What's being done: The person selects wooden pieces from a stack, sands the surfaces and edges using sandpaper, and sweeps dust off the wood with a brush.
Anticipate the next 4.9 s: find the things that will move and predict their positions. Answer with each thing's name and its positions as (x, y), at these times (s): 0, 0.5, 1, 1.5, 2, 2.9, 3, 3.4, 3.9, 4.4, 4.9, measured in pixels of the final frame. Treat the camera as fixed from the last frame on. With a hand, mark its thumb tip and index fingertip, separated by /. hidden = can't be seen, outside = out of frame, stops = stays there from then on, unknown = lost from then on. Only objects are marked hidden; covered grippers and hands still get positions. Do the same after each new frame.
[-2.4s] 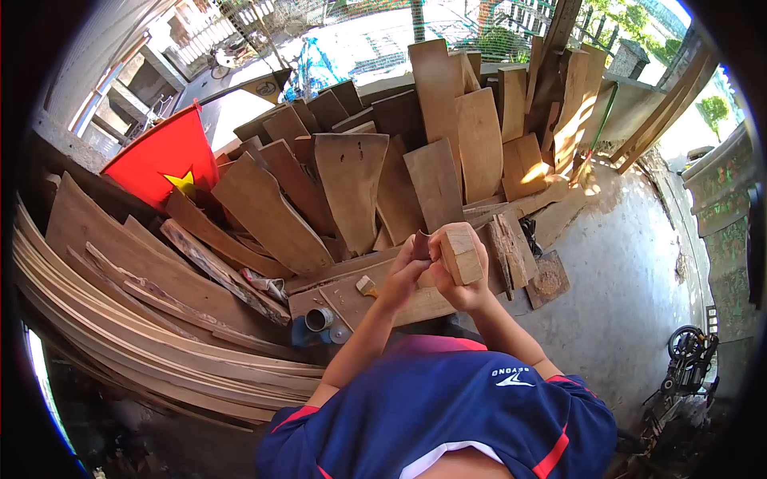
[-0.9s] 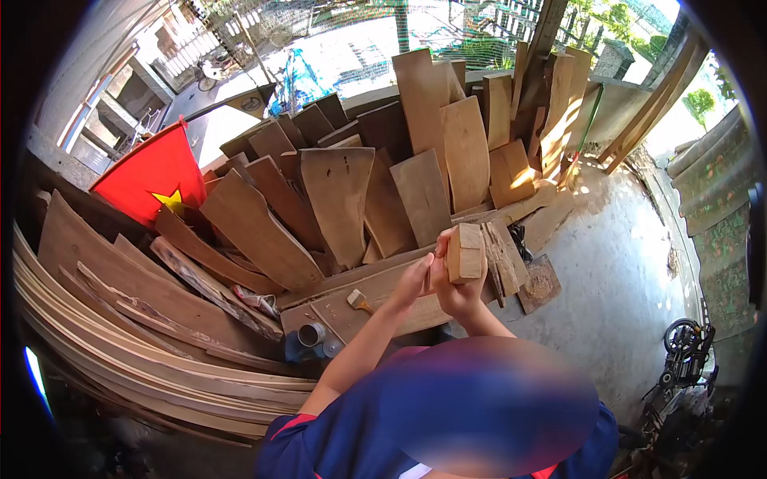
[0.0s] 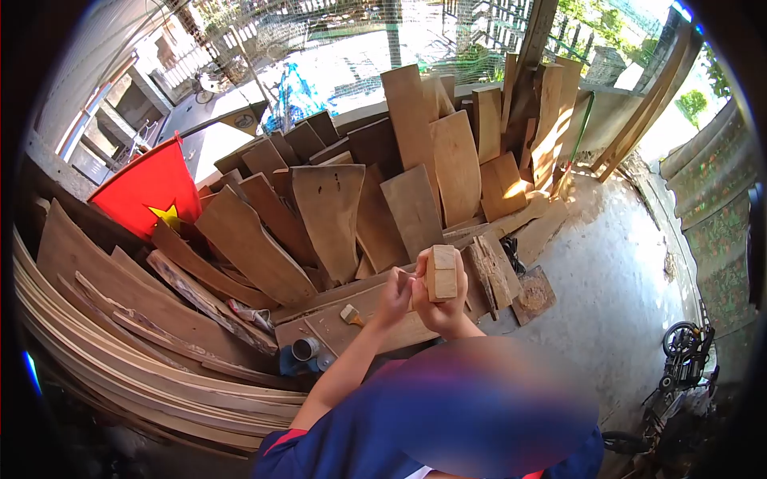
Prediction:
long tapered wooden piece: (441, 275) (447, 272) (450, 273) (427, 285) (445, 273) (448, 273) (446, 275) (446, 272) stops
reddish-brown sandpaper: (403, 281) (402, 271) (408, 266) (395, 287) (412, 275) (416, 273) (408, 279) stops
left hand: (409, 278)/(409, 278) (407, 269)/(421, 266) (408, 263)/(424, 268) (398, 273)/(411, 275) (416, 264)/(424, 273) stops
right hand: (418, 281)/(427, 261) (425, 275)/(435, 257) (429, 279)/(437, 258) (413, 294)/(412, 269) (428, 278)/(431, 254) (431, 280)/(434, 256) (431, 282)/(430, 256) (427, 282)/(430, 255) (429, 275)/(432, 248) (437, 273)/(441, 251) (438, 271)/(443, 252)

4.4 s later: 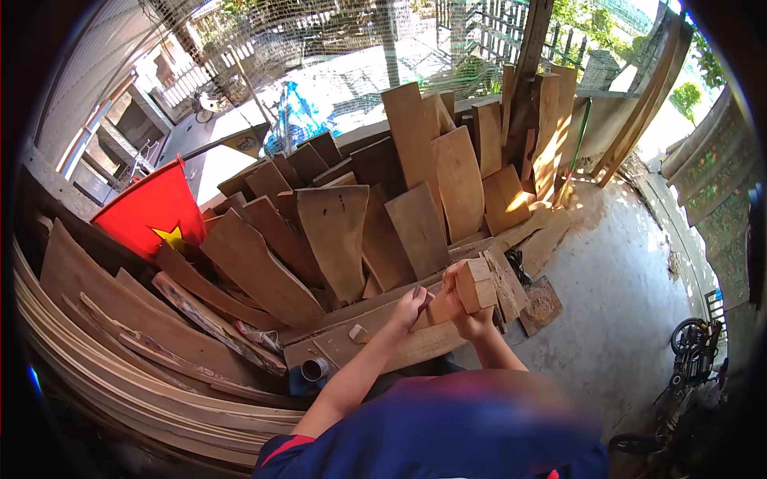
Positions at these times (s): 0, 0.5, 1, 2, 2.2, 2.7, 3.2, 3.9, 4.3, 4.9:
long tapered wooden piece: (463, 293) (463, 293) (459, 293) (461, 293) (467, 293) (478, 291) (476, 292) (466, 284) (467, 284) (473, 290)
reddish-brown sandpaper: (424, 299) (422, 300) (421, 301) (421, 301) (425, 289) (429, 291) (432, 303) (427, 293) (427, 291) (440, 281)
left hand: (422, 287)/(431, 293) (423, 288)/(432, 295) (423, 288)/(430, 294) (421, 290)/(429, 296) (430, 285)/(439, 292) (432, 287)/(441, 291) (434, 290)/(449, 293) (426, 286)/(442, 290) (423, 283)/(446, 287) (442, 272)/(455, 286)
right hand: (450, 297)/(453, 275) (450, 295)/(455, 276) (443, 302)/(447, 277) (449, 297)/(452, 275) (452, 297)/(456, 277) (465, 294)/(471, 274) (463, 293)/(470, 275) (446, 290)/(451, 271) (445, 290)/(453, 269) (459, 289)/(466, 273)

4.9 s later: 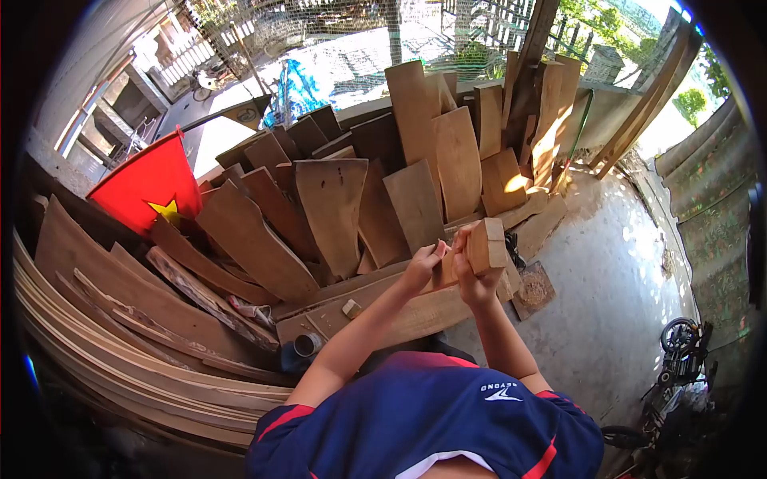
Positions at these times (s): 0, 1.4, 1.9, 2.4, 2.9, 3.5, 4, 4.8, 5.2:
long tapered wooden piece: (473, 254) (438, 266) (445, 258) (453, 260) (423, 277) (439, 277) (423, 278) (408, 263) (411, 257)
reddish-brown sandpaper: (439, 250) hidden (384, 242) (422, 251) (449, 257) (444, 260) (440, 263) (415, 277) (412, 251)
left hand: (441, 241)/(454, 256) (413, 256)/(426, 254) (407, 236)/(418, 235) (461, 257)/(463, 237) (442, 220)/(437, 222) (464, 228)/(459, 226) (449, 218)/(446, 219) (405, 206)/(403, 210) (402, 201)/(401, 206)
right hand: (459, 253)/(468, 237) (420, 276)/(420, 250) (438, 285)/(416, 235) (425, 279)/(423, 237) (429, 264)/(441, 235) (441, 249)/(445, 248) (450, 257)/(438, 238) (415, 276)/(408, 260) (421, 256)/(407, 236)

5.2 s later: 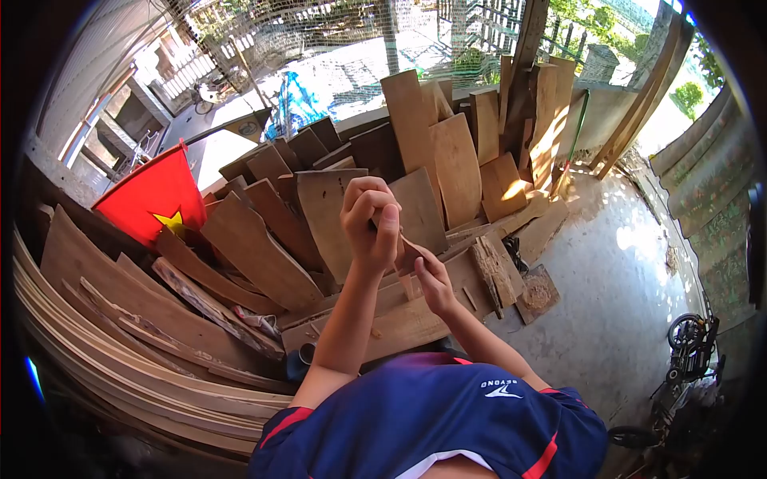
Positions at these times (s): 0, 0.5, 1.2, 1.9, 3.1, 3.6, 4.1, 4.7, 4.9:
long tapered wooden piece: (404, 260) (403, 257) (403, 261) (393, 258) (378, 259) (385, 260) (370, 261) (369, 253) (365, 251)
reddish-brown sandpaper: (409, 255) (410, 248) (410, 254) (405, 266) hidden (387, 242) (388, 253) (389, 263) (374, 246)
left hand: (393, 206)/(393, 211) (395, 208)/(395, 212) (397, 216)/(397, 218) (382, 213)/(384, 216) (361, 226)/(366, 225) (372, 224)/(374, 223) (353, 231)/(356, 230) (350, 224)/(356, 221) (345, 223)/(351, 220)
right hand: (418, 260)/(404, 241) (416, 258)/(403, 234) (417, 258)/(406, 243) (410, 265)/(399, 257) (466, 341)/(469, 340) (395, 244)/(380, 231) (455, 334)/(451, 329) (392, 251)/(375, 247) (389, 261)/(371, 242)

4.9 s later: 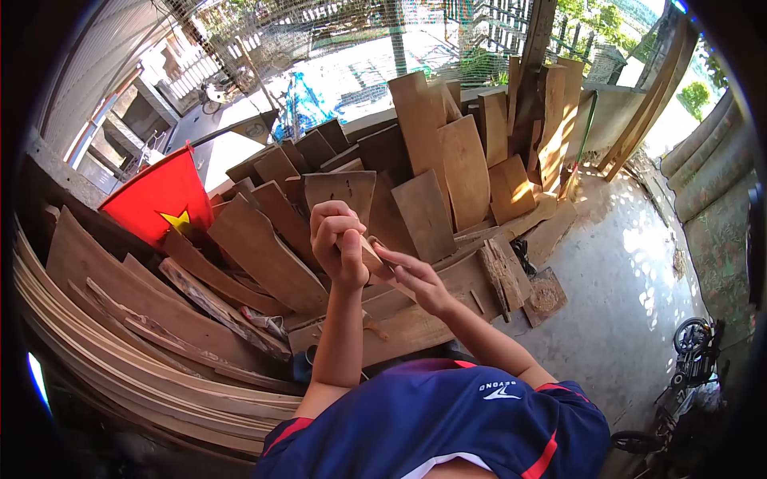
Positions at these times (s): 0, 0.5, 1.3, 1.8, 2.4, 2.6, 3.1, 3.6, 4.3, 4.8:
long tapered wooden piece: (373, 260) (381, 266) (387, 264) (385, 265) (385, 270) (391, 269) (386, 274) (377, 269) (366, 269) (374, 261)
reddish-brown sandpaper: (382, 253) (406, 285) (402, 272) (414, 295) (417, 300) (398, 259) (415, 296) (388, 263) (390, 273) (385, 262)
left hand: (353, 232)/(359, 228) (365, 235)/(370, 231) (376, 234)/(380, 232) (370, 233)/(374, 231) (368, 240)/(373, 236) (379, 238)/(382, 235) (372, 245)/(375, 242) (357, 241)/(362, 237) (339, 248)/(344, 244) (355, 241)/(361, 235)
right hand: (397, 268)/(379, 248) (409, 281)/(399, 269) (412, 284)/(399, 254) (414, 285)/(404, 275) (415, 292)/(408, 281) (408, 269)/(395, 251) (419, 297)/(414, 291) (396, 274)/(385, 261) (398, 271)/(386, 265) (397, 267)/(378, 250)

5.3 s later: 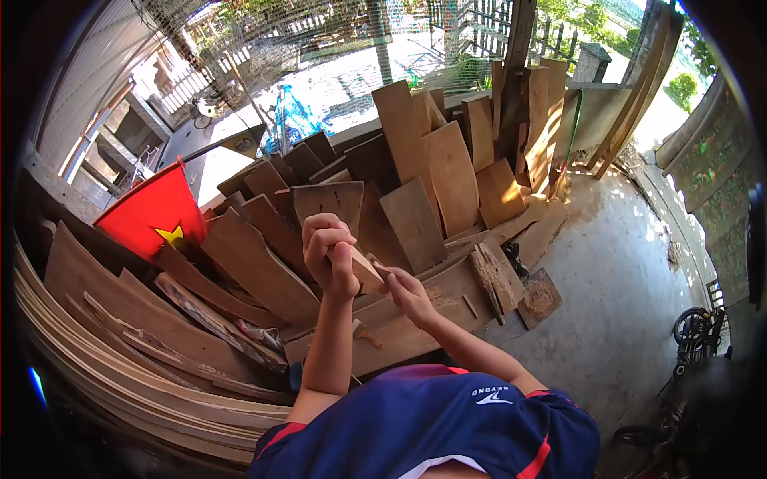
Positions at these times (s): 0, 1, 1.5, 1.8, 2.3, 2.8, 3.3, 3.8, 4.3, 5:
long tapered wooden piece: (364, 269) (374, 280) (376, 279) (361, 277) (366, 279) (365, 280) (357, 280) (356, 283) (366, 290) (343, 255)
reddish-brown sandpaper: (381, 275) (392, 285) (386, 269) (399, 298) (381, 270) (387, 283) (392, 293) (412, 309) (429, 336) (429, 311)
left hand: (344, 244)/(350, 239) (358, 248)/(360, 245) (364, 248)/(366, 244) (345, 248)/(349, 243) (347, 243)/(352, 241) (351, 247)/(353, 244) (338, 254)/(344, 248) (335, 259)/(343, 254) (354, 260)/(358, 256) (366, 243)/(313, 200)
right hand: (390, 274)/(378, 267) (395, 278)/(383, 273) (394, 268)/(376, 255) (399, 287)/(388, 279) (390, 274)/(376, 268) (397, 277)/(378, 269) (396, 287)/(385, 285) (408, 295)/(402, 297) (426, 314)/(427, 307) (396, 301)/(411, 271)

